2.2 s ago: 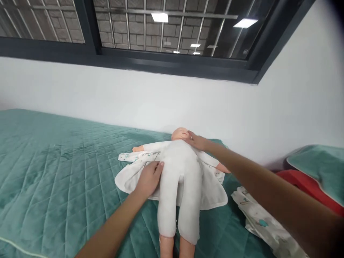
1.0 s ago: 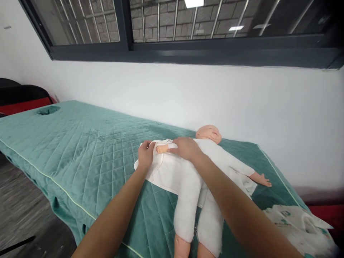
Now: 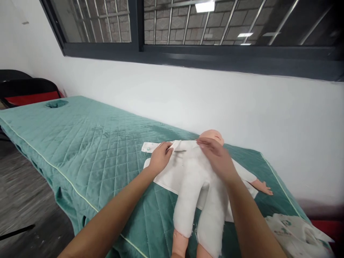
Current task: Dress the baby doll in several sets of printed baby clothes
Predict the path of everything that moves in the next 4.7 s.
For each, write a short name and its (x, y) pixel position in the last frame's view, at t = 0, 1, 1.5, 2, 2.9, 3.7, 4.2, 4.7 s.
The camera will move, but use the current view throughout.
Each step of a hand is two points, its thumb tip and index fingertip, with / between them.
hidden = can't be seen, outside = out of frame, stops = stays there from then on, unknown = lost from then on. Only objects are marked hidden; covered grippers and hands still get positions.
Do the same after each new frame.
baby doll with white cloth body: (203, 179) (195, 176) (193, 177) (193, 177) (193, 180) (191, 181) (189, 177) (184, 167)
white printed baby shirt: (173, 169) (192, 167) (189, 169) (184, 166) (187, 159) (186, 156) (185, 158) hidden
left hand: (173, 148)/(173, 146) (191, 136)/(193, 138) (173, 159)/(170, 149) (164, 155)/(165, 153) (207, 185)/(207, 180) (192, 171)/(193, 170) (213, 153)/(212, 148) (228, 168)/(233, 166)
right hand: (201, 145)/(199, 141) (219, 156)/(217, 151) (212, 158)/(213, 150) (212, 159)/(213, 151) (211, 160)/(212, 152) (208, 158)/(211, 151) (206, 160)/(208, 151) unknown

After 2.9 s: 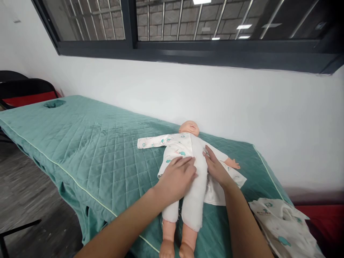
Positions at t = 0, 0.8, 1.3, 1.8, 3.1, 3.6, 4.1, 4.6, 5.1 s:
baby doll with white cloth body: (185, 171) (184, 171) (181, 167) (179, 160) (176, 165) (176, 164) (179, 168) (177, 171) (175, 169)
white printed baby shirt: (180, 151) (179, 149) (179, 151) hidden hidden (197, 159) (197, 154) (187, 155) (182, 157)
left hand: (196, 173)/(197, 169) (183, 161)/(185, 161) (204, 145)/(204, 140) (219, 159)/(224, 157) (213, 158)/(212, 158) (218, 161)/(214, 159) (201, 142)/(199, 142) (198, 148)/(204, 141) (174, 135)/(176, 134)

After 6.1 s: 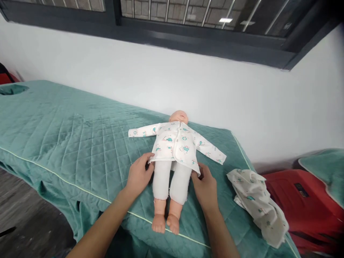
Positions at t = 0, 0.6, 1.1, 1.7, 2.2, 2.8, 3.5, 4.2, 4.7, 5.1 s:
baby doll with white cloth body: (174, 159) (174, 159) (178, 149) (179, 146) (179, 147) (181, 151) stops
white printed baby shirt: (175, 143) (176, 144) (180, 136) (180, 135) (179, 135) (181, 138) stops
white printed baby pants: (258, 204) (258, 204) (258, 204) (258, 204) (258, 204) (258, 204) (253, 203) (245, 199) (240, 204) (232, 210)
left hand: (151, 162)/(155, 155) (152, 149)/(152, 145) (169, 125)/(173, 126) (166, 127)/(165, 127) (166, 127)/(165, 128) (159, 155)/(164, 145) (174, 152)/(176, 142) (126, 142)/(125, 142) (139, 148)/(139, 148) (246, 196)/(229, 175)

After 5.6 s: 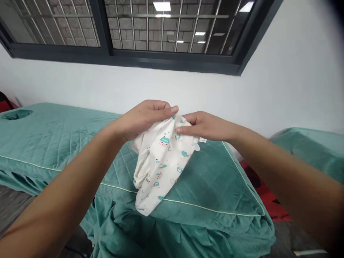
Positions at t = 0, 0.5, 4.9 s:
white printed baby pants: (163, 159) (165, 164) (150, 169)
left hand: (174, 109)/(172, 116) (166, 122)/(171, 128) (162, 153)/(164, 152)
right hand: (180, 130)/(179, 132) (172, 148)/(171, 152) (177, 144)/(179, 120)

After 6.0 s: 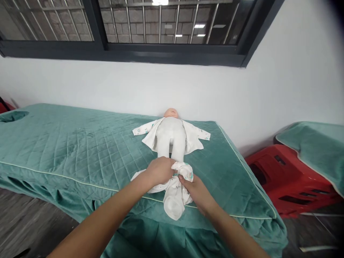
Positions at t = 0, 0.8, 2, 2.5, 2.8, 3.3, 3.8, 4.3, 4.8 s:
white printed baby pants: (172, 188) (171, 165) (165, 157) (166, 156) (165, 158) (166, 156) (167, 159) (165, 159) (169, 158)
left hand: (179, 172)/(178, 173) (178, 154)/(179, 149) (160, 146)/(162, 144) (160, 139)/(157, 143) (165, 147)/(164, 145) (159, 136)/(162, 138) (161, 141)/(162, 138) (159, 138)/(162, 140) (168, 158)/(171, 143)
right hand: (178, 175)/(176, 171) (187, 158)/(187, 155) (169, 138)/(171, 140) (170, 134)/(170, 136) (167, 136)/(168, 138) (172, 135)/(169, 133) (168, 136)/(167, 138) (166, 153)/(163, 151) (166, 139)/(164, 139)

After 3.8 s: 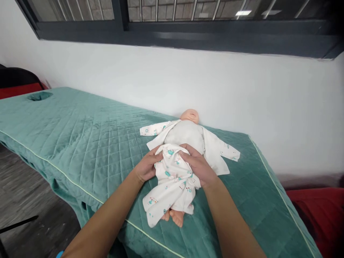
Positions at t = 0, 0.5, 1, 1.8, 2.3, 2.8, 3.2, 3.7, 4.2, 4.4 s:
white printed baby pants: (172, 183) (169, 184) (175, 184) (175, 190) (184, 212) (170, 210) (173, 210) (168, 191) (174, 186) (172, 188)
left hand: (168, 156)/(171, 149) (167, 150)/(171, 152) (174, 186)/(182, 160) (175, 168)/(178, 161) (169, 221)/(170, 210) (157, 208)/(153, 204) (159, 205)/(160, 195) (159, 170)/(161, 165) (155, 169)/(153, 163) (157, 189)/(157, 189)
right hand: (179, 151)/(178, 151) (172, 176)/(168, 170) (176, 153)/(173, 152) (173, 173)/(169, 166) (177, 182)/(173, 180) (176, 188)/(171, 182) (175, 187)/(174, 180) (171, 181)/(173, 177) (179, 166)/(179, 165) (177, 167)/(179, 166)

